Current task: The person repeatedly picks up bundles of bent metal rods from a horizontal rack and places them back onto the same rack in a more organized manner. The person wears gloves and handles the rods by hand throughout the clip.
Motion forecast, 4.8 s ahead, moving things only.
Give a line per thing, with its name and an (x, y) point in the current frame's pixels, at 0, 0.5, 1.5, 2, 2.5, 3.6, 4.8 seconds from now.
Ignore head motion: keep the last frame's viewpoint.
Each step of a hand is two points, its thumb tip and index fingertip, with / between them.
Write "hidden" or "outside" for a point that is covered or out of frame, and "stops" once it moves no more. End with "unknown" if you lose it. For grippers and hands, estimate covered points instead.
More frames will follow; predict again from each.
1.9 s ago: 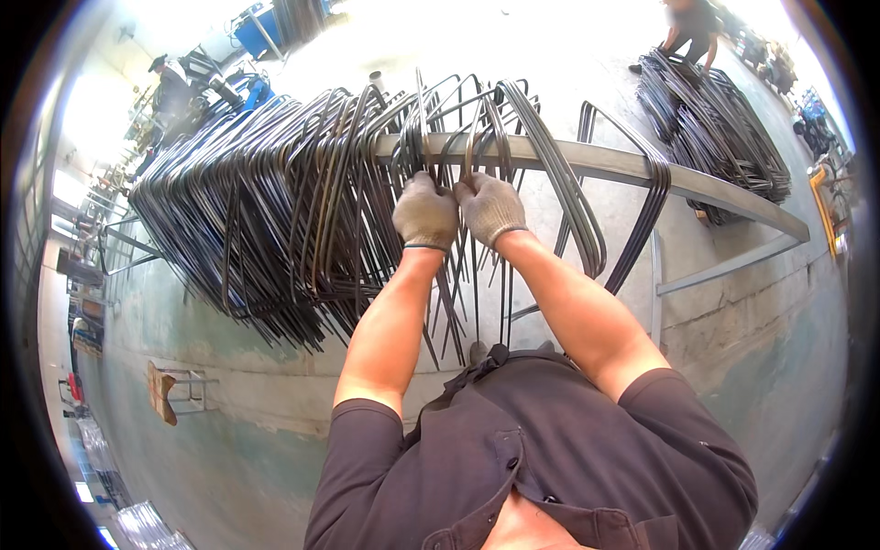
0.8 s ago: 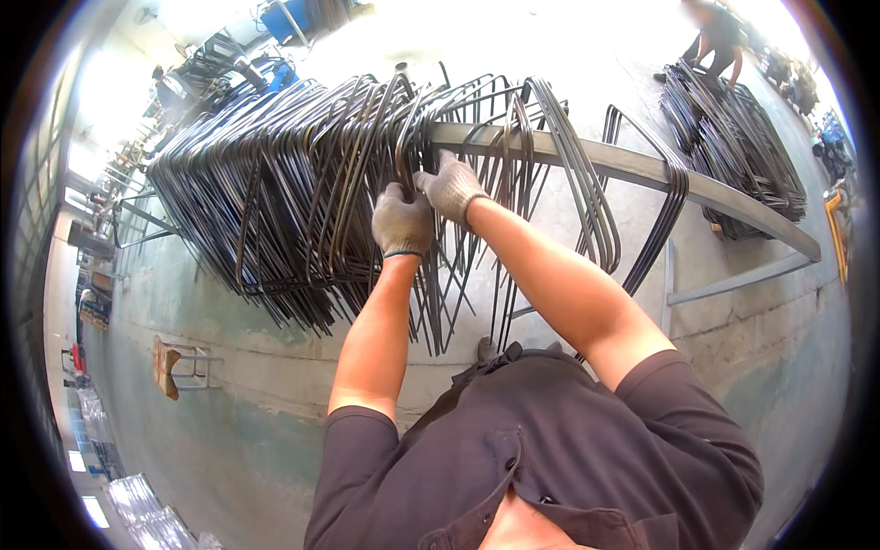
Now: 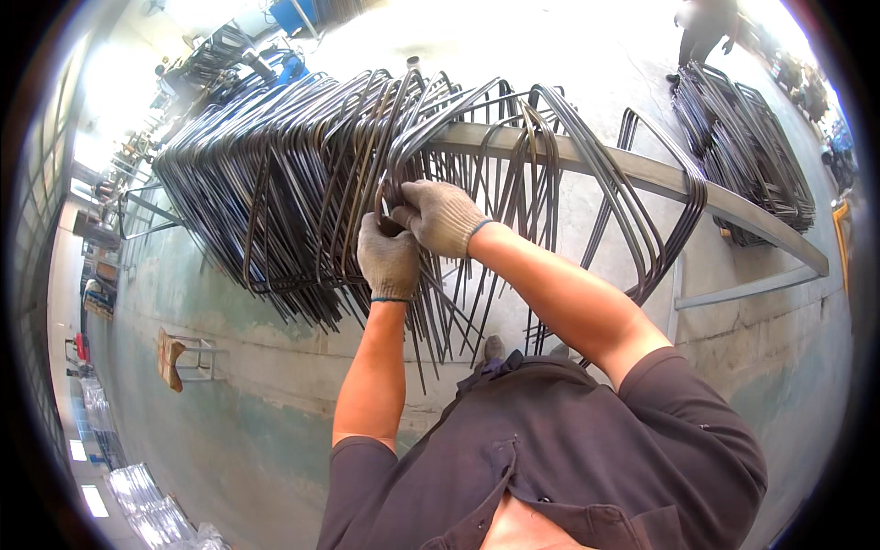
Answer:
bundle of grey bent rods: (608, 179) (608, 179) (608, 179) (608, 179) (608, 179) (618, 194) (619, 186)
bundle of dark bent rods: (399, 165) (412, 171) (409, 164) (376, 187) (430, 136) (430, 136) hidden
left hand: (402, 227)/(393, 226) (428, 235)/(411, 221) (433, 214)/(424, 199) (395, 260)/(397, 252) (485, 230)/(478, 219) (610, 159)/(611, 169) (617, 265)/(617, 262)
right hand: (401, 215)/(403, 205) (425, 231)/(406, 213) (506, 216)/(514, 212) (514, 218)/(517, 212) (513, 212)/(520, 208) (614, 242)/(630, 217) (709, 209)/(704, 210)

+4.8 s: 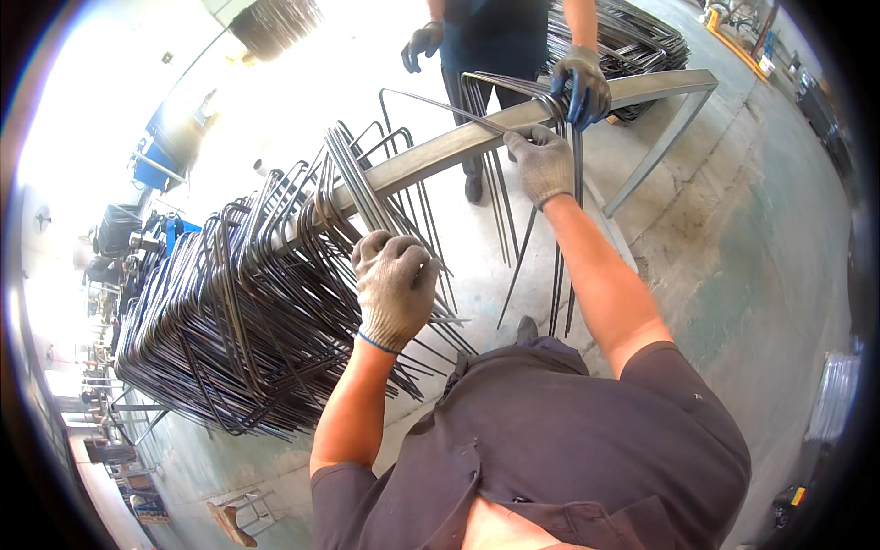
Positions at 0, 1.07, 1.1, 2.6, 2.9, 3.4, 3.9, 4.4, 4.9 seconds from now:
bundle of grey bent rods: (371, 209) (381, 229) (382, 233) (514, 128) (514, 125) (567, 116) hidden hidden hidden
bundle of brownish bent rods: (327, 213) hidden hidden (338, 196) (340, 192) (340, 200) hidden hidden hidden
single bent metal rod: (506, 133) (549, 116) (549, 116) (549, 116) (549, 116) hidden hidden hidden hidden
single bent metal rod: hidden hidden hidden hidden hidden hidden (499, 107) (538, 112) (554, 108)
left hand: (432, 264)/(427, 264) (365, 231)/(356, 224) (354, 220)/(345, 213) (346, 217)/(326, 208) (359, 206)/(336, 191) (344, 217)/(331, 196) (347, 198)/(336, 194) (329, 190)/(323, 185) (313, 208)/(304, 202)
right hand: (511, 137)/(512, 141) (412, 255)/(419, 251) (390, 275)/(396, 274) (501, 138)/(504, 149) (502, 141)/(509, 149) (359, 240)/(365, 235) (489, 147)/(484, 150) (535, 151)/(532, 149) (516, 186)/(531, 168)

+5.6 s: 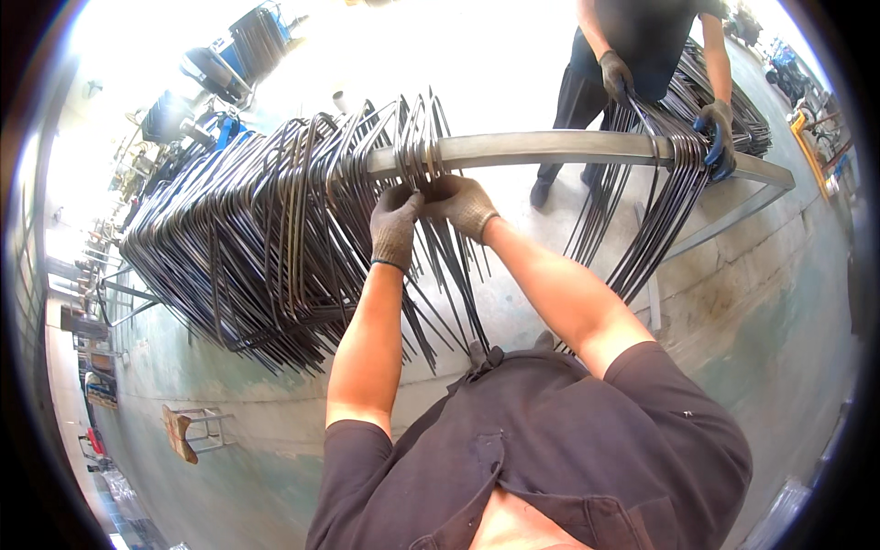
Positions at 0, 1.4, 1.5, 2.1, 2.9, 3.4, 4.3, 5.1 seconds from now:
bundle of brownish bent rods: (426, 158) (469, 159) (478, 159) (491, 154) (497, 153) (539, 153) (659, 159) (653, 148)
bundle of dark bent rods: (392, 162) (361, 170) (355, 172) (353, 168) (408, 162) (442, 167) (449, 172) (441, 175)
left hand: (417, 194)/(412, 185) (390, 196)/(384, 189) (382, 204)/(373, 192) (370, 185)/(344, 182) (428, 201)/(413, 182) (462, 215)/(458, 201) (470, 219)/(466, 206) (463, 222)/(459, 211)
right hand: (422, 208)/(422, 193) (460, 195)/(459, 185) (469, 194)/(469, 186) (484, 195)/(483, 188) (488, 195)/(487, 187) (523, 193)/(522, 184) (648, 191)/(651, 181) (652, 193)/(677, 190)

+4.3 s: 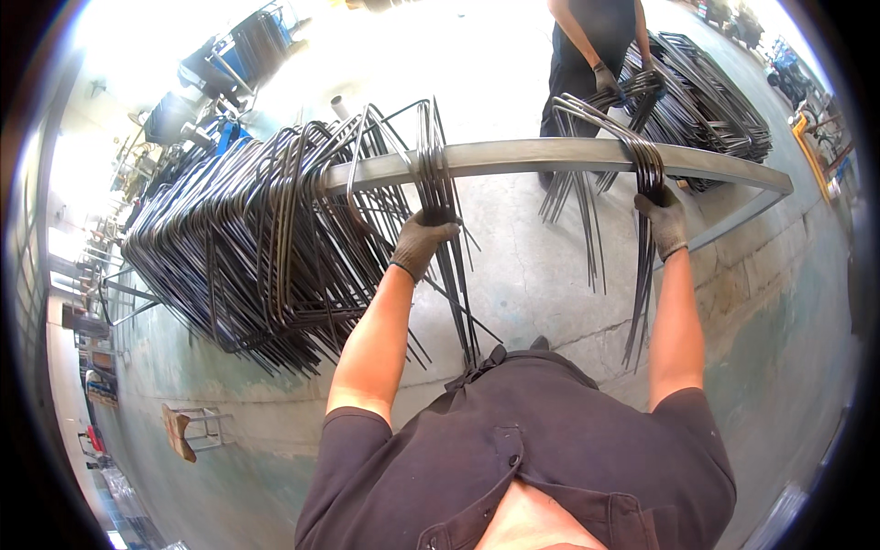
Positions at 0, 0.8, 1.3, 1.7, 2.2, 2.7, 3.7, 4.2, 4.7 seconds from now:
bundle of dark bent rods: (435, 181) (427, 184) (425, 178) (417, 173) (419, 172) (442, 170) (501, 182) (503, 174) (490, 189)
single bent metal rod: (351, 190) (351, 190) (370, 185) (386, 176) (400, 171) (417, 167) hidden hidden hidden
single bent metal rod: hidden hidden hidden hidden (311, 199) (296, 216) (469, 164) hidden hidden
dark bent metal rod: hidden hidden hidden hidden hidden hidden (430, 125) (413, 121) (408, 116)
left hand: (456, 228)/(452, 216) (448, 232)/(445, 220) (396, 241)/(377, 226) (410, 209)/(402, 205) (328, 243)/(326, 240) (292, 266)/(295, 253) (344, 134)/(346, 119) (378, 144)/(378, 146) (372, 140)/(367, 143)
right hand: (637, 197)/(641, 188) (640, 200)/(666, 196) (410, 220)/(410, 213) (404, 202)/(402, 206) (401, 205)/(401, 206) (424, 200)/(422, 202) (482, 225)/(477, 225) (486, 209)/(482, 209) (483, 242)/(479, 238)

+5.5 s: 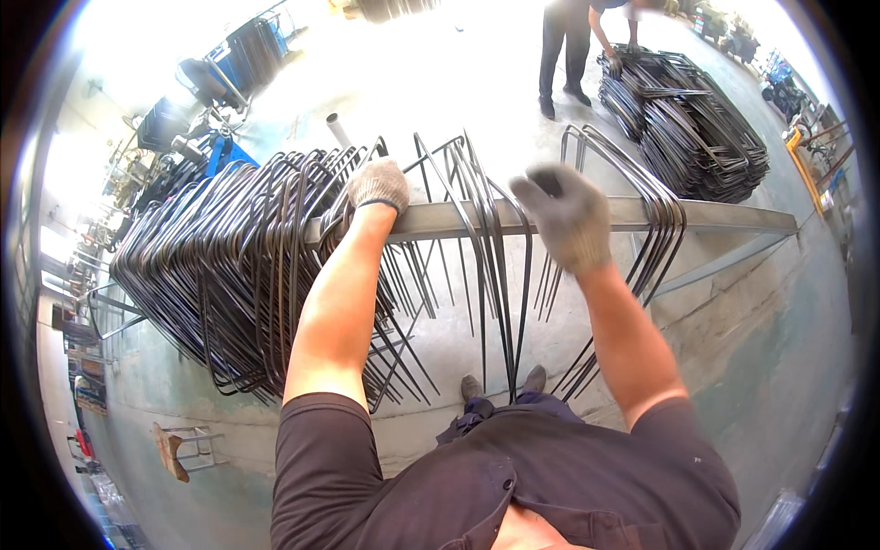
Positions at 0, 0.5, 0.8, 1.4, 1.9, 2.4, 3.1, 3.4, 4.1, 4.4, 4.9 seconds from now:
bundle of dark bent rods: (487, 234) (468, 223) (461, 228) (461, 217) (450, 218) (458, 216) (461, 220) (468, 216) (461, 215) (462, 220) (477, 215)
dark bent metal rod: (433, 151) (417, 168) (431, 176) (403, 197) (390, 211) (387, 205) (387, 211) (390, 204) (386, 222) (393, 228) (406, 235)
shiny bent metal rod: hidden hidden hidden hidden (347, 207) (328, 250) (337, 239) (335, 232) (304, 303) (352, 249) hidden
left hand: (392, 175)/(389, 178) (397, 174)/(397, 176) (424, 177)/(420, 179) (360, 239)/(361, 221) (354, 266)/(350, 249) (320, 312)/(319, 294) (331, 284)/(337, 274) (342, 302)/(340, 290) (292, 359)/(287, 354) (356, 293)/(351, 284) (377, 266)/(356, 259)
right hand: (513, 181)/(530, 188) (434, 170)/(442, 183) (439, 160)/(442, 174) (473, 186)/(463, 173) (460, 185)/(448, 177) (458, 163)/(457, 174) (455, 158)/(456, 166) (461, 159)/(463, 161) (448, 155)/(452, 161) (446, 155)/(450, 161) (454, 165)/(452, 166)

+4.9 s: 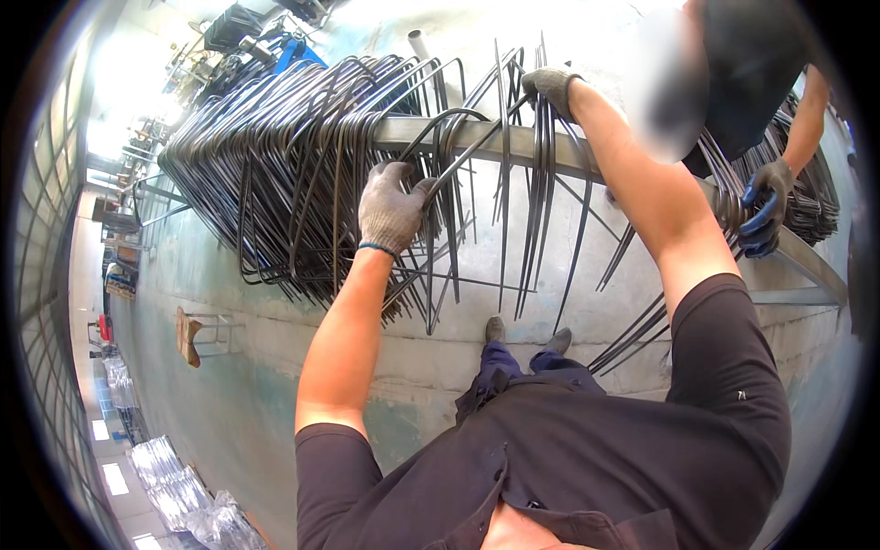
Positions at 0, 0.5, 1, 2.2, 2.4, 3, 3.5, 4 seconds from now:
bundle of dark bent rods: (542, 154) (551, 153) (589, 168) (696, 211) stops
dark bent metal rod: (465, 158) (506, 189) (525, 177) (595, 238) (587, 209) (654, 222) (598, 258) (618, 294)
shiny bent metal rod: hidden hidden hidden (418, 139) (485, 151) (387, 159) (477, 226) (396, 205)
left hand: (427, 180)/(406, 170) (496, 148)/(477, 124) (520, 148)/(513, 145) (438, 207)/(448, 190) (535, 216)/(534, 190) (401, 224)/(424, 203) (491, 321)/(523, 308) (375, 273)/(400, 263)
right hand: (527, 98)/(525, 99) (528, 125)/(535, 122) (580, 121)/(573, 119) (619, 196)/(648, 169) (560, 246)/(574, 221) (633, 266)/(641, 250) (518, 293)/(517, 291) (540, 304)/(541, 305)

